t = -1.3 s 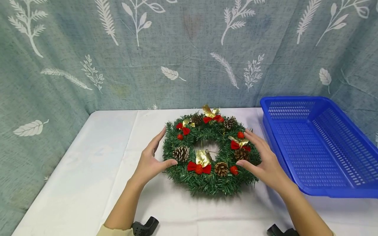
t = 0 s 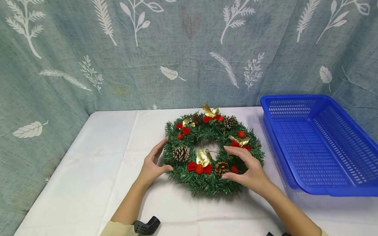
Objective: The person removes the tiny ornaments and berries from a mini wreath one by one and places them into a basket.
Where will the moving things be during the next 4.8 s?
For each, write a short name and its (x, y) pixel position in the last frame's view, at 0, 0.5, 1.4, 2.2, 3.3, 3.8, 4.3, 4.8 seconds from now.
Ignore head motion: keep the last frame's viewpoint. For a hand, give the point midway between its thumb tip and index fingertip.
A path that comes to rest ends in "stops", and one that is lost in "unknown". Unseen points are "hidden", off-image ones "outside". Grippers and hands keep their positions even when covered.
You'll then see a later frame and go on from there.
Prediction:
brown pine cone: (222, 168) (222, 168) (223, 169) (229, 165) (244, 157) (256, 152) (268, 145) (286, 138)
right hand: (217, 162) (213, 167) (212, 170) (217, 166) (235, 159) (246, 153) (259, 146) (276, 138)

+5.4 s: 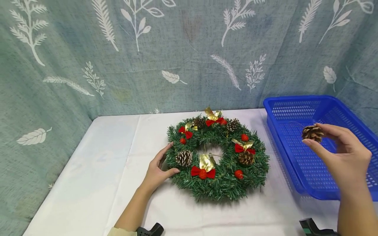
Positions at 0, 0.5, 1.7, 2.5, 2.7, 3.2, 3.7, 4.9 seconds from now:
brown pine cone: (312, 134) (331, 130) (334, 130) (321, 139) (316, 144) (308, 156) (316, 171) (316, 171)
right hand: (303, 131) (321, 127) (325, 128) (310, 139) (305, 144) (301, 149) (304, 145) (287, 137)

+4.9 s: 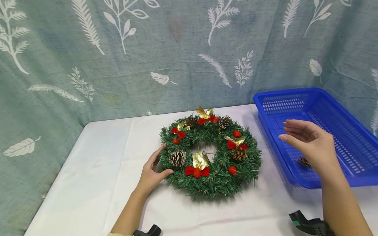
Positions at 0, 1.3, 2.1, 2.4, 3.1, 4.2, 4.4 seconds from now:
brown pine cone: (239, 154) (239, 154) (239, 154) (240, 154) (240, 154) (246, 151) (250, 147)
right hand: (276, 131) (233, 150) (228, 151) (227, 152) (227, 154) (233, 149) (237, 146)

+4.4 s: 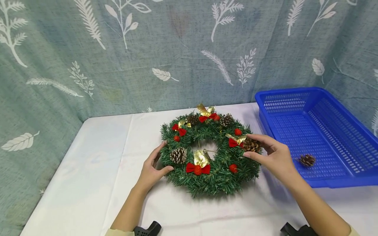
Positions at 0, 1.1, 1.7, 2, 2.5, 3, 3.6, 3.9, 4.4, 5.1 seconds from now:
brown pine cone: (252, 146) (287, 123) (291, 109) (290, 103) (295, 103) (300, 110) (294, 117) (292, 120) stops
right hand: (239, 144) (273, 125) (279, 109) (277, 104) (281, 103) (287, 112) (282, 118) (281, 122) (282, 117) (278, 105)

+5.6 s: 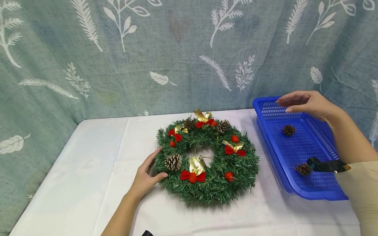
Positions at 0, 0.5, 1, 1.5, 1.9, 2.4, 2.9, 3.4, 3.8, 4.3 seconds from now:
right hand: (275, 106) (279, 102) (275, 109) (267, 124) (257, 149) (241, 166) (229, 172) (223, 174) (222, 177) (220, 178)

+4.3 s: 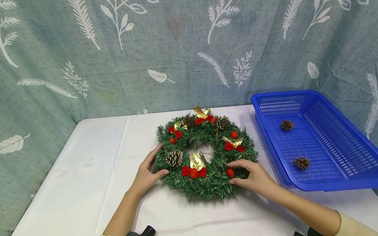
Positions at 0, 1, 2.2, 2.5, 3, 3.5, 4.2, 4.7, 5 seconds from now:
red berry ornament: (230, 173) (231, 174) (230, 169) (229, 169) (228, 170) (231, 167) (238, 163) (248, 146) (257, 133)
right hand: (220, 173) (220, 175) (219, 170) (219, 170) (219, 170) (222, 169) (229, 165) (239, 146) (247, 135)

